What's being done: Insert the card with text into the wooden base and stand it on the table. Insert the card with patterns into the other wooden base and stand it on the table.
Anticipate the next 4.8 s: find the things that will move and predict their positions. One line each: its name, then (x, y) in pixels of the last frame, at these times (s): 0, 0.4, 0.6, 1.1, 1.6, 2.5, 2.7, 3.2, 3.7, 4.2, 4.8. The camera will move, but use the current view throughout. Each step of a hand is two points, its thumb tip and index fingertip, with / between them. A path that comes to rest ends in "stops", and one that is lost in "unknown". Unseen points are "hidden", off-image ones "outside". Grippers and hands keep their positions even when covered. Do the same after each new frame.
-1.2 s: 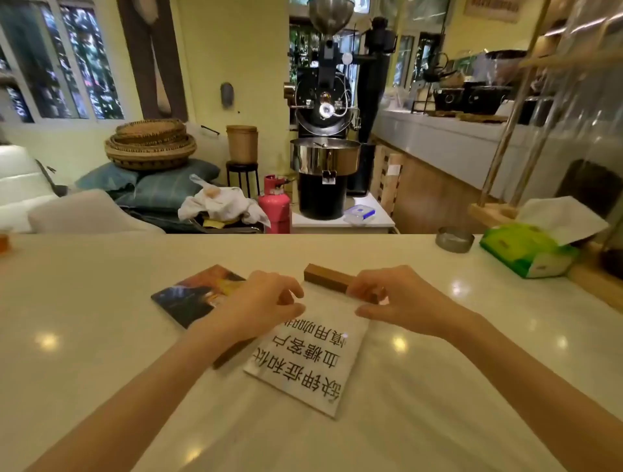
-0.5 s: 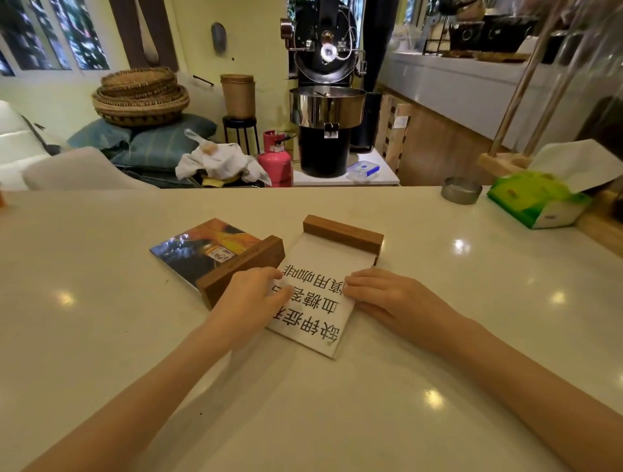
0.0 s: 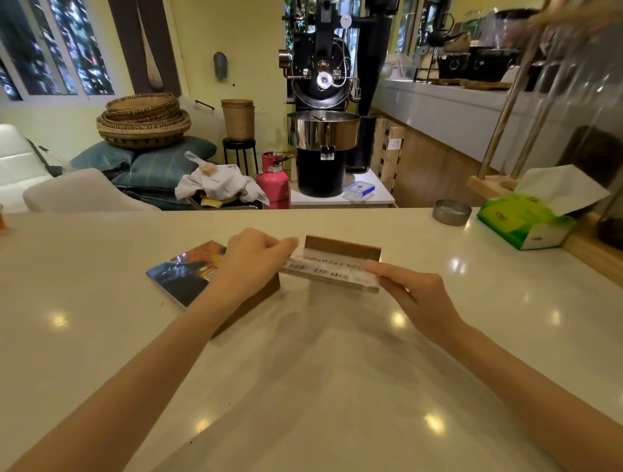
white text card in wooden base: (334, 265) (344, 223) (344, 216) stops
colorful picture card in wooden base: (200, 275) (200, 275) (200, 275) (200, 275) (200, 275) (211, 273) (213, 255) (228, 249) (242, 259) stops
left hand: (297, 233)/(290, 261) (297, 207)/(308, 197) (308, 196)/(307, 186) (309, 191)/(306, 182) (272, 226)/(268, 215) (188, 295)/(187, 298) (190, 280)/(180, 276) (204, 285)/(191, 274) (213, 296)/(204, 284) (220, 297)/(210, 276) (223, 289)/(219, 278)
right hand: (376, 279)/(367, 260) (385, 224)/(381, 219) (382, 216)/(378, 208) (381, 211)/(376, 206) (348, 247)/(348, 251) (255, 261)/(252, 259) (258, 262)/(256, 249) (267, 266)/(270, 248) (275, 269)/(277, 256) (322, 265)/(321, 259) (363, 241)/(365, 232)

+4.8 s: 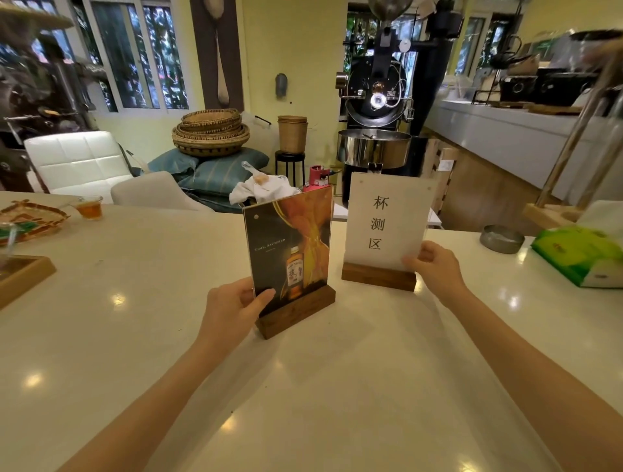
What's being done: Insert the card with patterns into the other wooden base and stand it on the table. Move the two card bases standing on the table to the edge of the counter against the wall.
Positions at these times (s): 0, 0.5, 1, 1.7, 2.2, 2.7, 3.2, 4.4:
white text card in wooden base: (386, 232) (410, 243) (566, 275) outside outside outside outside outside
colorful picture card in wooden base: (291, 259) (318, 255) (463, 263) outside outside outside outside outside
left hand: (270, 285)/(267, 275) (308, 286)/(309, 294) (457, 295)/(465, 313) outside outside outside outside outside
right hand: (403, 258)/(406, 249) (434, 272)/(431, 274) (586, 320)/(590, 335) outside outside outside outside outside

